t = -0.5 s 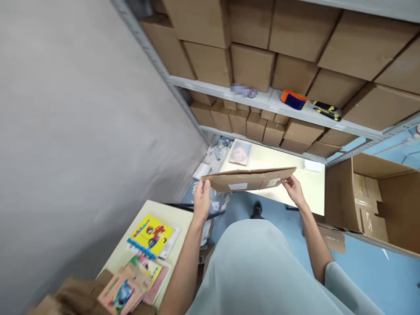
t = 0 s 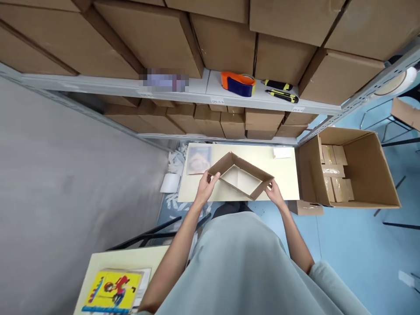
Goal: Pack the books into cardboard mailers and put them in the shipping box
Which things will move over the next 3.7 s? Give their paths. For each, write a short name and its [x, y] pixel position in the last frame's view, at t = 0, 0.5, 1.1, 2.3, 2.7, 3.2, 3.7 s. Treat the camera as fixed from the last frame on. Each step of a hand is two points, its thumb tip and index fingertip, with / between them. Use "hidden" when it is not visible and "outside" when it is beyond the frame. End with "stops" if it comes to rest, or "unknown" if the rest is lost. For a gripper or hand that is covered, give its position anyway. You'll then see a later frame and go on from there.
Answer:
brown cardboard mailer with white label: [240, 176] [241, 180] [239, 173] [239, 174] [240, 172] [246, 172] [251, 170]
left hand: [217, 173]/[216, 170] [216, 172]/[215, 173] [219, 174]/[219, 172] [222, 166]/[223, 167] [224, 166]/[224, 164] [229, 166]/[230, 164] [234, 163]/[237, 161]
right hand: [263, 185]/[264, 177] [262, 186]/[273, 183] [259, 173]/[259, 171] [260, 175]/[260, 176] [259, 174]/[260, 174] [266, 174]/[267, 173] [271, 170]/[273, 170]

